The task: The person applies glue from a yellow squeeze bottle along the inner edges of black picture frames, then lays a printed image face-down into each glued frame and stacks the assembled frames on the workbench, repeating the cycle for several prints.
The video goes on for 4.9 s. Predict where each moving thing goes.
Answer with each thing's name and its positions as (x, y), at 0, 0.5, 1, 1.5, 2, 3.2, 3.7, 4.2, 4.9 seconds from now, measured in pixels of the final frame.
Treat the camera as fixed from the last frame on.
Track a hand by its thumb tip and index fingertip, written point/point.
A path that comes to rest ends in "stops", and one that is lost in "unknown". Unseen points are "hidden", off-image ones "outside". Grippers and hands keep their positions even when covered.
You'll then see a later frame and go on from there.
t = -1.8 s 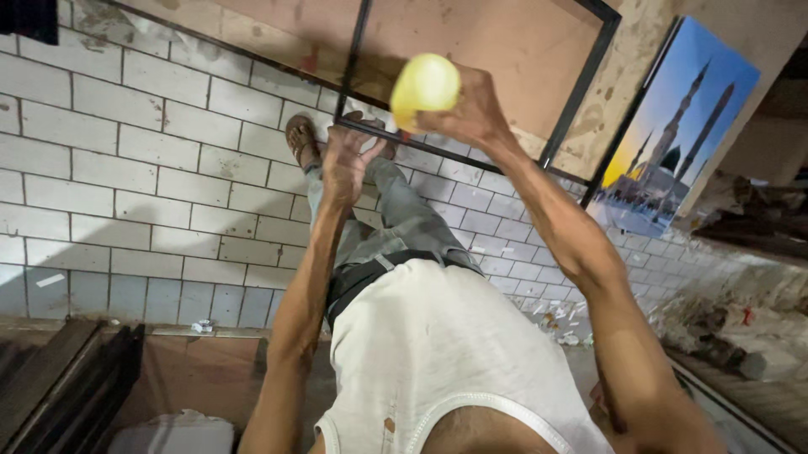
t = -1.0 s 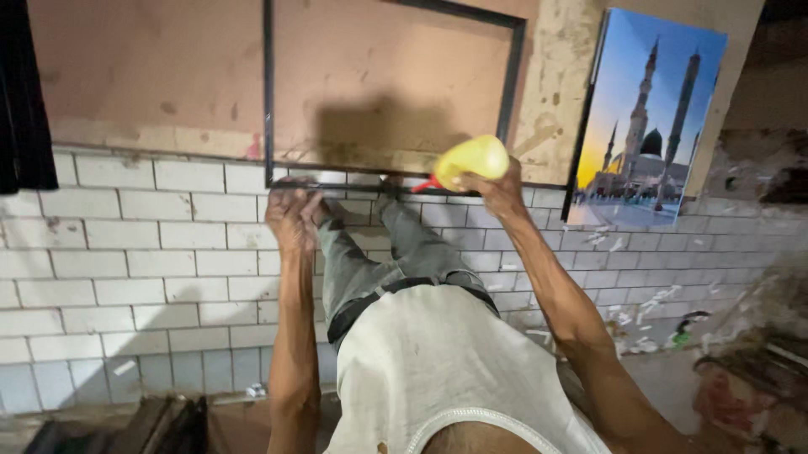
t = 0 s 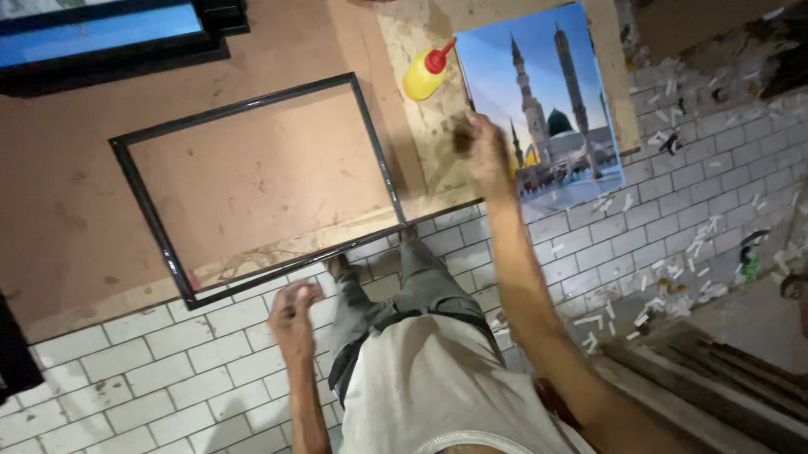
green-domed mosque print: (540, 113) (540, 113) (537, 108) (558, 90) (439, 98) (287, 171) (279, 171) (277, 173) (280, 178)
left hand: (305, 287)/(307, 280) (506, 166)/(490, 153) (492, 153)/(474, 148) (509, 148)/(500, 142) (406, 220)/(403, 203) (206, 268)/(178, 260) (202, 267)/(172, 261) (203, 269)/(175, 264) (207, 297)/(201, 289)
right hand: (468, 95)/(456, 98) (492, 59)/(499, 20) (437, 54)/(442, 14) (471, 36)/outside (705, 143)/(761, 96) (388, 163)/(391, 130) (373, 161)/(376, 129) (370, 160)/(377, 129) (404, 219)/(408, 210)

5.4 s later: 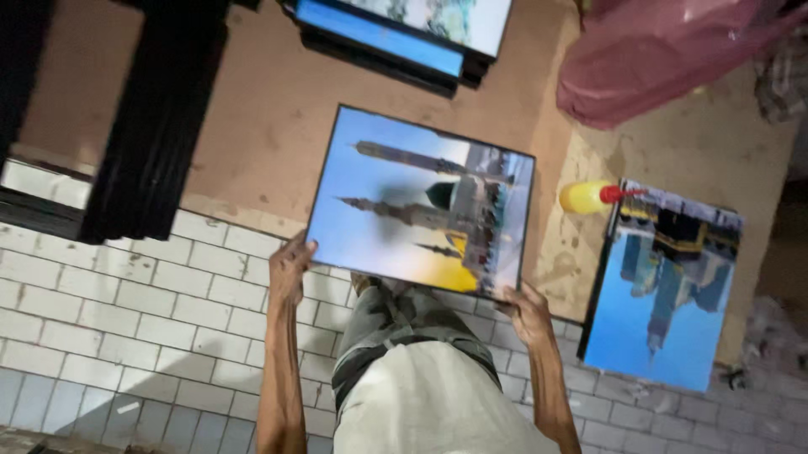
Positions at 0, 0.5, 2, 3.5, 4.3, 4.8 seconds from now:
yellow glue bottle with red nozzle: (587, 197) (587, 197) (587, 197) (663, 251) (475, 207) (381, 203)
black picture frame: (420, 202) (421, 98) outside hidden hidden hidden
green-domed mosque print: (420, 202) (423, 101) outside (436, 17) stops
black picture frame: hidden hidden hidden (164, 180) (411, 194) (390, 195)
left hand: (315, 243)/(307, 229) (298, 131)/(302, 114) (365, 20)/(354, 24) (215, 318)/(221, 306) (343, 257)/(312, 243) (351, 253)/(317, 233)
right hand: (508, 289)/(504, 277) (592, 149)/(594, 124) (515, 222)/(520, 210) (662, 259)/(661, 242) (461, 220)/(472, 180) (372, 216)/(374, 194)

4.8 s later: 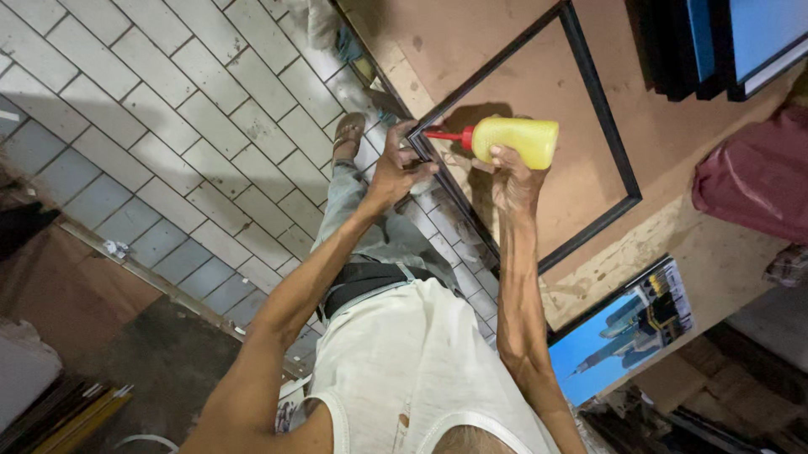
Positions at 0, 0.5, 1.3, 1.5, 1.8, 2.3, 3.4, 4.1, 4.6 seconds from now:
yellow glue bottle with red nozzle: (511, 141) (494, 148) (605, 74) (642, 45) (615, 61) (653, 199) (510, 322) (487, 173) (499, 179)
black picture frame: (528, 141) (525, 144) (530, 154) (531, 156) (533, 155) (540, 161) (541, 165) (542, 176) (544, 170)
left hand: (443, 164)/(418, 114) (441, 166)/(419, 119) (434, 169)/(412, 126) (435, 171)/(410, 127) (433, 167)/(408, 125) (421, 166)/(412, 140) (404, 168)/(403, 153) (404, 134)/(421, 139) (385, 124)/(420, 127)
right hand: (496, 148)/(510, 124) (480, 152)/(499, 128) (594, 69)/(605, 51) (629, 29)/(645, 16) (598, 38)/(637, 17) (640, 182)/(672, 180) (494, 316)/(519, 305) (464, 188)/(484, 149) (478, 177)/(488, 167)

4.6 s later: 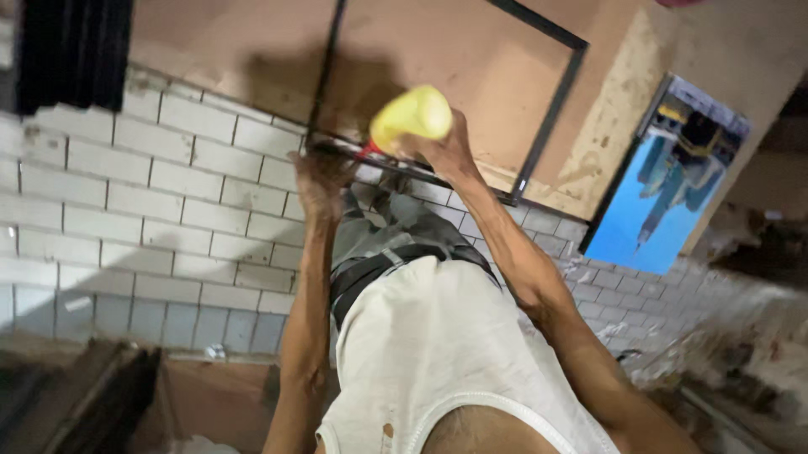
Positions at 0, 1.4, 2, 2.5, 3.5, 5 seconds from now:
yellow glue bottle with red nozzle: (409, 120) (647, 55) stops
Kaaba and clock tower print: (667, 177) (667, 177) (667, 177) (665, 183) (698, 135) (448, 67)
left hand: (283, 139)/(323, 118) (488, 191)/(488, 185) (642, 240)/(662, 208) (638, 230)/(652, 196) (565, 173)/(563, 168) (330, 103)/(304, 69)
right hand: (393, 130)/(398, 113) (668, 170)/(661, 164) (654, 83)/(682, 54) (653, 84)/(678, 56) unknown

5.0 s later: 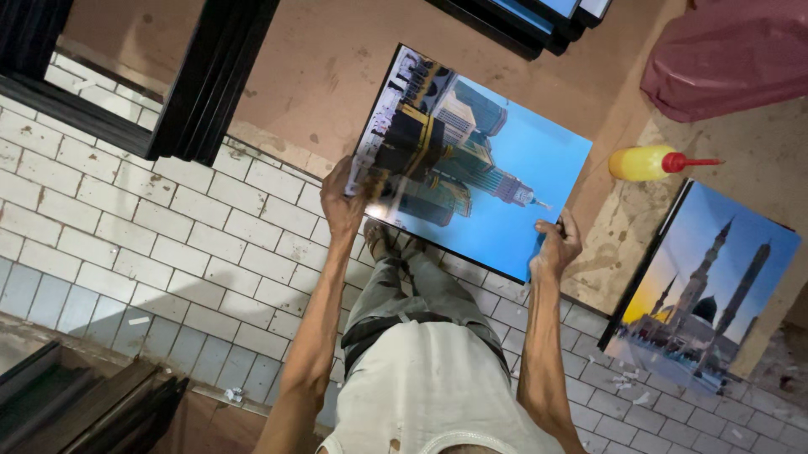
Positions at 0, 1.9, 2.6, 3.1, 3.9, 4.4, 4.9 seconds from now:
yellow glue bottle with red nozzle: (644, 163) (644, 163) (644, 163) (652, 166) outside (483, 181) (418, 176)
black picture frame: (465, 166) outside outside outside hidden hidden hidden
Kaaba and clock tower print: (470, 161) outside outside stops
black picture frame: hidden hidden hidden outside (464, 168) (468, 153) (455, 160)
left hand: (367, 181)/(351, 155) outside outside (198, 71)/(192, 71) (392, 249)/(411, 240) (372, 217)/(360, 208) (385, 207)/(359, 183)
right hand: (541, 221)/(559, 198) (590, 134)/(593, 112) (640, 33)/(635, 20) (671, 185)/(654, 144) outside (472, 193)/(489, 161) (413, 187)/(417, 165)

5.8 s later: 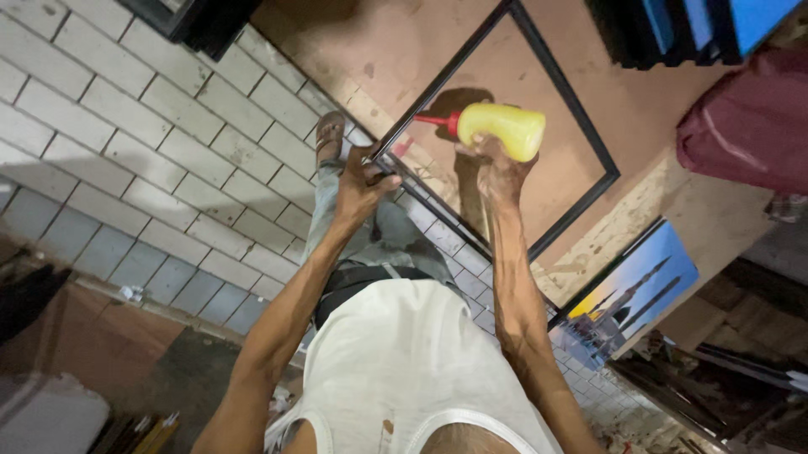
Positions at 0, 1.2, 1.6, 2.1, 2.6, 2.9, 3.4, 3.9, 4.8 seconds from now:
yellow glue bottle with red nozzle: (499, 130) (605, 102) (654, 196) (613, 207) (522, 310) (540, 293) (464, 169) (489, 199) (632, 203)
black picture frame: (500, 136) (497, 141) (491, 143) (486, 144) (478, 152) (482, 152) (501, 152) (502, 151) (476, 123)
left hand: (403, 174)/(380, 141) (396, 174)/(377, 144) (386, 172)/(379, 159) (385, 173)/(378, 162) (379, 179)/(371, 169) (384, 182)/(376, 169) (367, 147)/(390, 145) (400, 174)/(391, 154) (357, 180)/(356, 175)
right hand: (479, 138)/(499, 110) (575, 88)/(614, 72) (639, 182)/(668, 179) (598, 198)/(626, 187) (514, 303)/(531, 293) (522, 292)/(545, 274) (449, 185)/(459, 154) (469, 208)/(487, 182) (627, 185)/(643, 161)

